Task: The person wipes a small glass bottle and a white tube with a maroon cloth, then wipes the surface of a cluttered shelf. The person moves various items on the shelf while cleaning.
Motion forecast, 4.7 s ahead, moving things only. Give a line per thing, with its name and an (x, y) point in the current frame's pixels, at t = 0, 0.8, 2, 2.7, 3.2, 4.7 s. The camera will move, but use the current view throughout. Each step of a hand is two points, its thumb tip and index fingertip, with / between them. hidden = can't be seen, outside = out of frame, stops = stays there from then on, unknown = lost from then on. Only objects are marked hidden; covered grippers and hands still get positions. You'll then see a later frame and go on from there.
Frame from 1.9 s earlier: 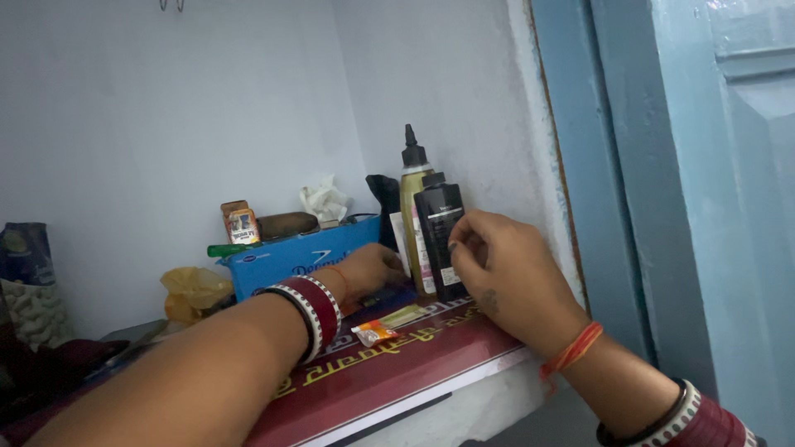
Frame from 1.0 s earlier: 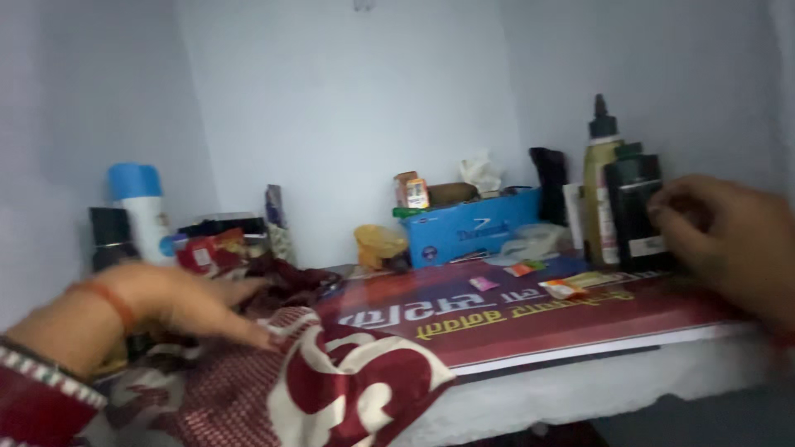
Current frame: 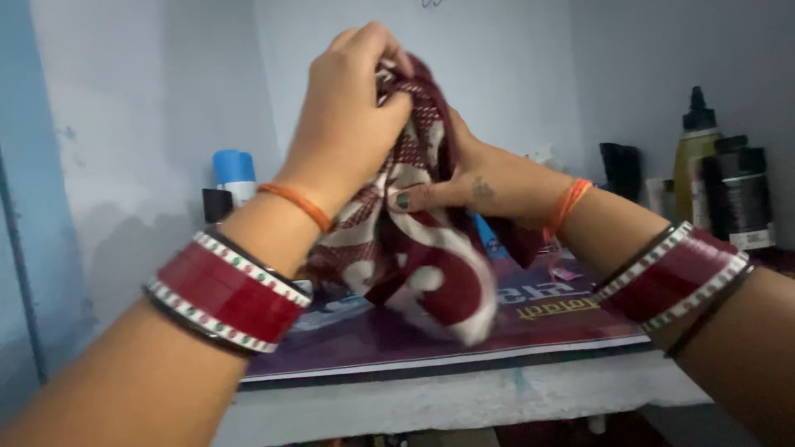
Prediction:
maroon patterned cloth: (404, 223) (412, 198) (783, 151) (761, 155) (752, 155) (742, 159)
orange and white sachet: (648, 277) (648, 277) (648, 277) (648, 277) (626, 235) (641, 257)
small pink sachet: (563, 273) (563, 273) (623, 257) (635, 257) (646, 258) (646, 258)
left hand: (403, 89)/(395, 68) (408, 185)/(419, 160) (621, 256)/(609, 250) (654, 259)/(652, 262) (627, 224)/(620, 231) (601, 258)/(618, 245)
right hand: (404, 200)/(409, 93) (439, 248)/(399, 160) outside outside outside outside

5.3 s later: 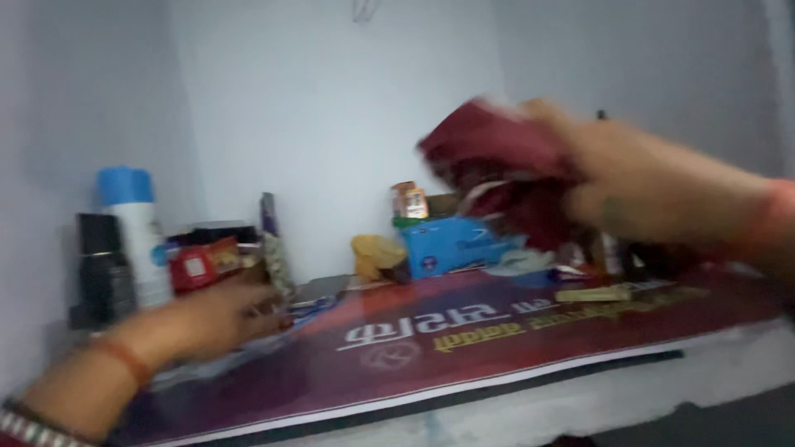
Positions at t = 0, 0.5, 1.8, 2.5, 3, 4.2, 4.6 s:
maroon patterned cloth: (503, 168) (365, 303) (456, 305) (462, 343) (407, 315) (367, 370) (511, 279)
left hand: (288, 324)/(285, 304) (222, 360)/(230, 345) (170, 396)/(173, 424) (176, 385)/(185, 408) (144, 418)/(143, 443) (124, 440)/(109, 418) (168, 413)/(138, 435)
right hand: (556, 206)/(526, 139) (366, 325)/(354, 300) (488, 352)/(470, 311) (488, 379)/(460, 349) (405, 343)/(399, 308) (393, 422)/(356, 370) (557, 311)/(525, 279)

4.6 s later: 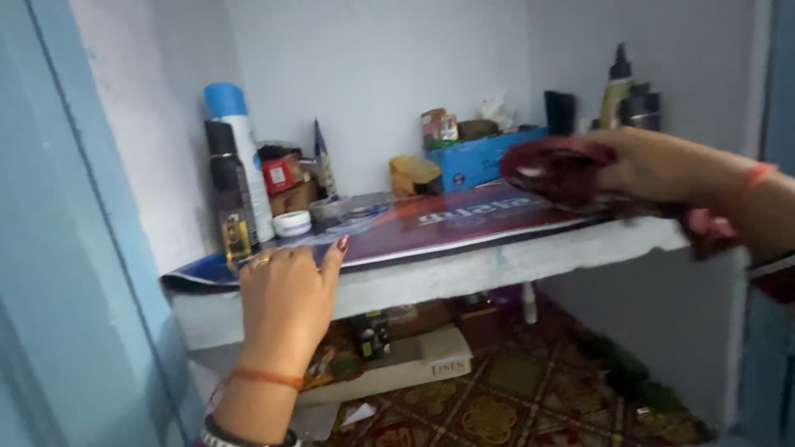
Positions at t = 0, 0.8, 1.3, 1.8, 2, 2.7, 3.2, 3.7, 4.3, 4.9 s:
maroon patterned cloth: (559, 170) (640, 91) (524, 164) (385, 203) (389, 219) (390, 217) (393, 218) (451, 173) (490, 194) (397, 214)
flat pale yellow strip: (600, 192) (600, 192) (600, 192) (600, 192) (596, 190) hidden hidden hidden hidden (652, 166)
left hand: (344, 247)/(313, 267) (420, 225)/(413, 237) (464, 163)/(437, 149) (374, 187)/(379, 161) (382, 213)/(390, 196) (380, 213)/(389, 194) (382, 214)/(390, 193) (432, 163)/(409, 105) (330, 230)/(328, 227) (318, 232)/(320, 224)
right hand: (591, 185)/(567, 172) (675, 99)/(625, 79) (535, 165)/(501, 155) (596, 171)/(581, 171) (604, 191)/(588, 190) (643, 192)/(650, 181) (695, 192)/(698, 186) (491, 171)/(485, 122) (481, 208)/(471, 185) (422, 219)/(393, 210)

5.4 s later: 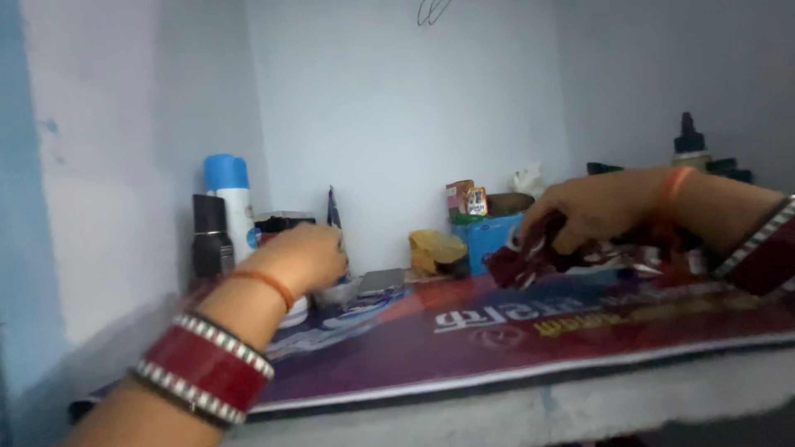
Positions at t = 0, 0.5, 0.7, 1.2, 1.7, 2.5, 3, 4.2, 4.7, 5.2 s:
maroon patterned cloth: (534, 258) (472, 259) (469, 259) (475, 256) (469, 255) (477, 261) (470, 250) (500, 247) stops
small clear plastic container: (337, 293) (337, 293) (337, 293) (337, 293) (337, 293) (353, 272) (336, 302) (274, 329) (275, 326) (287, 311)
left hand: (342, 261)/(330, 259) (400, 265)/(403, 257) (405, 279)/(407, 276) (395, 288)/(401, 287) (364, 263)/(342, 256) (373, 270)/(352, 264) (349, 310)/(332, 277) (295, 349)/(249, 285) (292, 348)/(240, 289) (242, 345)/(225, 289)
right hand: (551, 259)/(523, 256) (489, 272)/(460, 270) (484, 273)/(457, 271) (488, 274)/(460, 267) (485, 266)/(460, 261) (495, 267)/(471, 258) (492, 256)/(467, 249) (279, 315)/(265, 308) (265, 307)/(254, 295) (278, 318)/(285, 276)

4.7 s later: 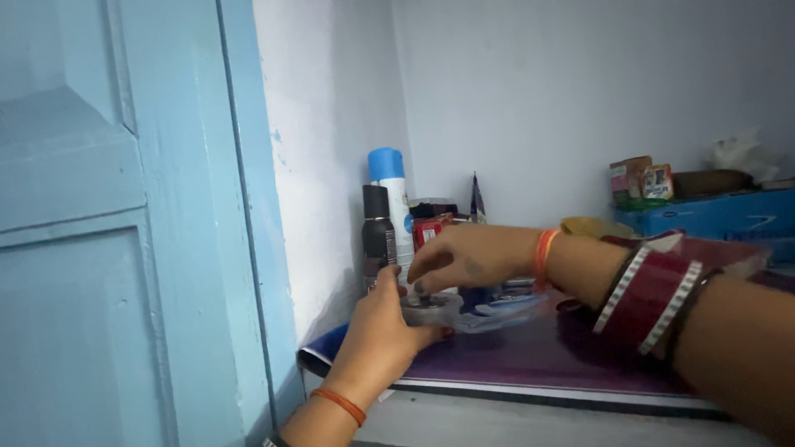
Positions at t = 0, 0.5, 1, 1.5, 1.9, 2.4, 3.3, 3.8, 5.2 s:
maroon patterned cloth: (671, 255) (671, 255) (671, 255) (671, 255) (671, 255) (671, 255) (671, 255) (671, 255) (760, 268)
small clear plastic container: (431, 309) (436, 297) (471, 251) (506, 242) (508, 243) (499, 253) (456, 276) (451, 291) (443, 304)
small white cream jar: (445, 295) (445, 295) (445, 295) (451, 296) (455, 296) (432, 300) (431, 302) stops
left hand: (449, 331)/(403, 275) (405, 322)/(389, 273) (443, 289)/(435, 263) (475, 275)/(451, 265) (484, 287)/(461, 267) (456, 306)/(425, 288) (439, 310)/(426, 288) (430, 303)/(418, 291) (437, 303)/(426, 276)
right hand: (425, 291)/(413, 280) (434, 302)/(435, 265) (465, 251)/(482, 225) (492, 245)/(514, 209) (490, 245)/(507, 209) (482, 250)/(495, 221) (449, 279)/(455, 246) (448, 293)/(444, 271) (754, 258)/(729, 234)

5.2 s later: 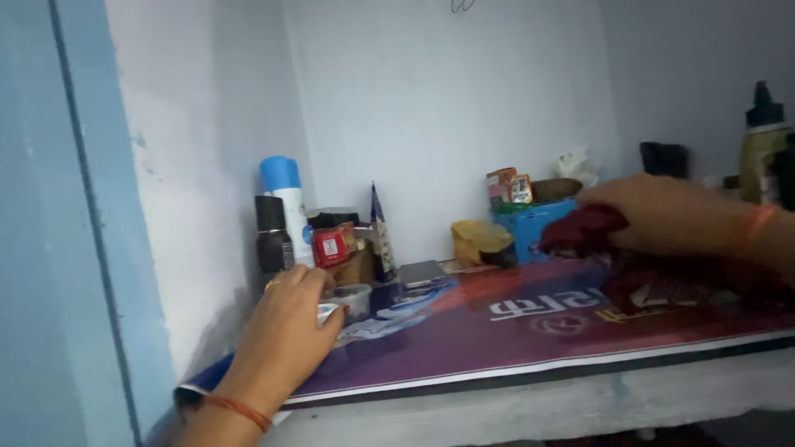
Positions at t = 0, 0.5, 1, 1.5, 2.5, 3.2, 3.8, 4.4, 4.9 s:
maroon patterned cloth: (609, 248) (606, 279) (607, 281) (608, 280) outside hidden hidden hidden hidden
small white cream jar: (329, 313) hidden hidden hidden (349, 446) hidden hidden hidden hidden
left hand: (340, 310)/(327, 282) (443, 289)/(460, 285) (389, 293)/(386, 293) (395, 289)/(390, 291) outside unknown
right hand: (603, 241)/(584, 222) (600, 281)/(584, 258) (602, 280)/(587, 259) (594, 278)/(593, 262) outside unknown

